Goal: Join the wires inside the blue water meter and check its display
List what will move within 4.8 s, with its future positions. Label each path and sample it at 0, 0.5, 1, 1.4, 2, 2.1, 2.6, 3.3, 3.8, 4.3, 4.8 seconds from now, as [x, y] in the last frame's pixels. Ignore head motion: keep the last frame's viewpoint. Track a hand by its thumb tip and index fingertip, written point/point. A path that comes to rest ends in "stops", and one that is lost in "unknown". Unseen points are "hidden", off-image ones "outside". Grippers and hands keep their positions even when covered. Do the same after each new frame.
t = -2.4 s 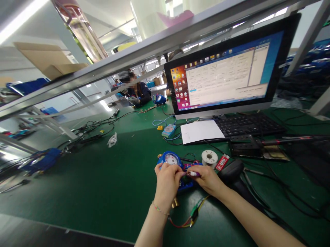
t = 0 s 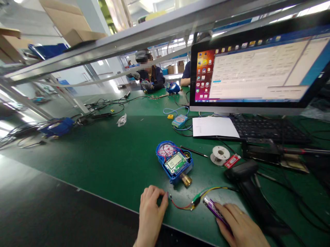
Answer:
blue water meter: [174, 162] [174, 162] [174, 162] [171, 162] [172, 181] stops
purple lighter: [217, 213] [210, 178] [208, 176] stops
test cable with colored clips and connector: [195, 202] [193, 216] [172, 202] [173, 197] [176, 216] [177, 216] [176, 215] [176, 213] [176, 211] stops
left hand: [166, 193]/[166, 196] [171, 207]/[173, 214] [152, 183]/[158, 182] [160, 174]/[162, 176] [170, 211]/[175, 208] [173, 212]/[176, 209] [174, 209]/[177, 208] [173, 207]/[176, 206] [172, 205]/[175, 204] stops
right hand: [222, 219]/[214, 205] [213, 180]/[211, 178] [176, 183]/[192, 156] [175, 177]/[187, 149] [181, 196]/[188, 166] [183, 195]/[188, 166] [184, 196]/[186, 167] stops

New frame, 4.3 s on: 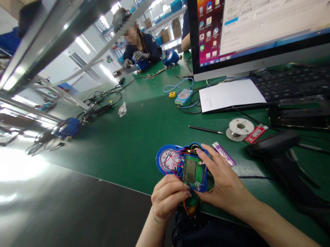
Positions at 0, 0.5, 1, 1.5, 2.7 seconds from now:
test cable with colored clips and connector: [192, 207] [192, 206] [191, 205] [191, 202] [191, 200]

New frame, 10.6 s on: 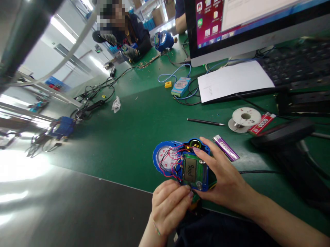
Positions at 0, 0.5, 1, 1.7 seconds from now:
left hand: [187, 200]/[191, 196] [186, 200]/[192, 196] [185, 198]/[189, 195] [186, 192]/[191, 188]

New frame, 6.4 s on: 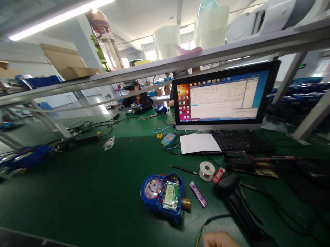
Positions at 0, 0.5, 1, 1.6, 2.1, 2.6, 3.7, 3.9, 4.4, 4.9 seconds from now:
purple lighter: [199, 194] [194, 187] [203, 204] [200, 224] [207, 222] [201, 229] [202, 224] [204, 191] [197, 183] [197, 183]
test cable with colored clips and connector: hidden hidden [184, 239] outside outside outside [188, 245] [180, 245] [175, 226] [173, 223]

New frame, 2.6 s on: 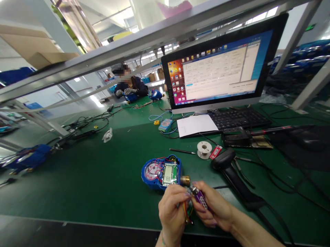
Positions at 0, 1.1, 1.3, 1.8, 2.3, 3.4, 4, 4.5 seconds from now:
blue water meter: [162, 173] [162, 173] [162, 173] [162, 173] [164, 176] [164, 181] stops
purple lighter: [200, 199] [200, 196] [202, 168] [195, 162] stops
test cable with colored clips and connector: [189, 217] [186, 214] [179, 214] [174, 200] [172, 198] [171, 204] stops
left hand: [188, 197]/[190, 200] [185, 198]/[186, 199] [170, 199]/[171, 201] [164, 195]/[167, 190] [163, 196]/[166, 193] [164, 203]/[167, 200] [163, 206]/[167, 201] [166, 203]/[169, 199]
right hand: [194, 183]/[202, 209] [194, 176]/[200, 203] [199, 168]/[197, 171] [202, 181]/[200, 169] [176, 192]/[173, 161] [179, 196]/[173, 166] stops

